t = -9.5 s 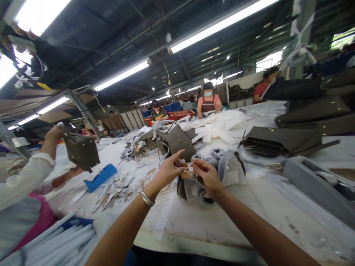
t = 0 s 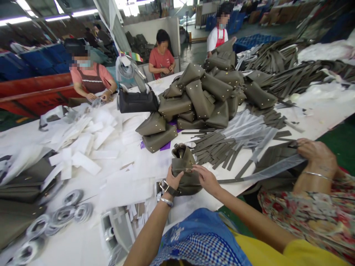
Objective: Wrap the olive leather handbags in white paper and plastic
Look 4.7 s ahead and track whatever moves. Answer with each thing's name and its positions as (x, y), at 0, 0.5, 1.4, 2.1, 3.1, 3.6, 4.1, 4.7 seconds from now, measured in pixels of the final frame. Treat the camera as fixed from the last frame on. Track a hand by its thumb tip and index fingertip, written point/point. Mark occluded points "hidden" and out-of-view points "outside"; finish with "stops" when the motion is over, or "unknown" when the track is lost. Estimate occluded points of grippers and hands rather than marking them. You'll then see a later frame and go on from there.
olive leather handbag with gold clasp: (185, 171) (193, 179) (186, 178) (187, 181) (192, 184) (196, 182) (208, 178) (201, 182)
olive strap in clear plastic sleeve: hidden hidden hidden hidden hidden hidden (259, 126) (203, 156)
left hand: (183, 171)/(173, 163) (194, 187)/(187, 171) (183, 179)/(176, 165) (186, 182)/(179, 165) (186, 182)/(190, 164) (191, 183)/(184, 169) (200, 165)/(196, 157) (205, 150)/(203, 150)
right hand: (201, 176)/(191, 171) (205, 147)/(200, 147) (196, 149)/(195, 145) (198, 181)/(195, 185) (202, 185)/(202, 186) unknown

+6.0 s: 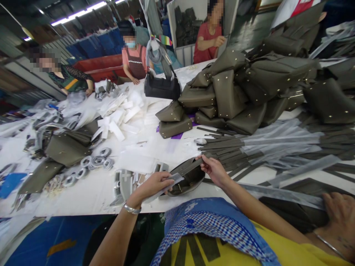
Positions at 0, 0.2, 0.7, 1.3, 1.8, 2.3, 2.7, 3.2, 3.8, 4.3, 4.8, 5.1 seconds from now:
olive leather handbag with gold clasp: (186, 178) (186, 178) (186, 178) (188, 179) (190, 180) (190, 180) (194, 183) (193, 187) (197, 190) (195, 190) stops
olive strap in clear plastic sleeve: (171, 182) (172, 182) (158, 194) (152, 196) (150, 196) (148, 194) (147, 195) (153, 181) (155, 185) hidden hidden hidden
left hand: (175, 181)/(172, 188) (177, 179)/(178, 181) (191, 172)/(188, 182) (193, 168)/(191, 176) (194, 168)/(191, 176) (195, 166)/(191, 174) (197, 170)/(194, 178) (203, 174)/(199, 180) (207, 174)/(202, 176) (202, 174)/(198, 180) (200, 179)/(196, 185) (201, 179)/(195, 186)
right hand: (202, 156)/(199, 157) (201, 158)/(198, 159) (200, 164)/(197, 164) (204, 166)/(200, 159) (202, 169)/(200, 166) (205, 170)/(199, 166) (207, 175)/(204, 171) (204, 179)/(204, 173) (206, 179)/(204, 174) (203, 181)/(201, 175) stops

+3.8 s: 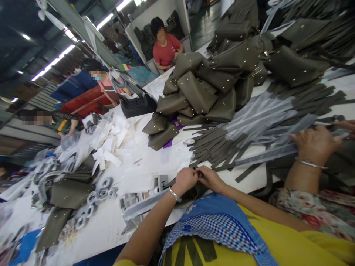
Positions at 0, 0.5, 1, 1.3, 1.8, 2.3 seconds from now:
olive leather handbag with gold clasp: (192, 192) (191, 193) (188, 194) (189, 195) (187, 197) (184, 196)
olive strap in clear plastic sleeve: (151, 202) hidden hidden hidden hidden (141, 206)
left hand: (198, 174)/(194, 177) (194, 175)/(192, 182) (193, 180)/(191, 188) (193, 180)/(190, 190) (195, 180)/(190, 188) (192, 177)/(187, 185)

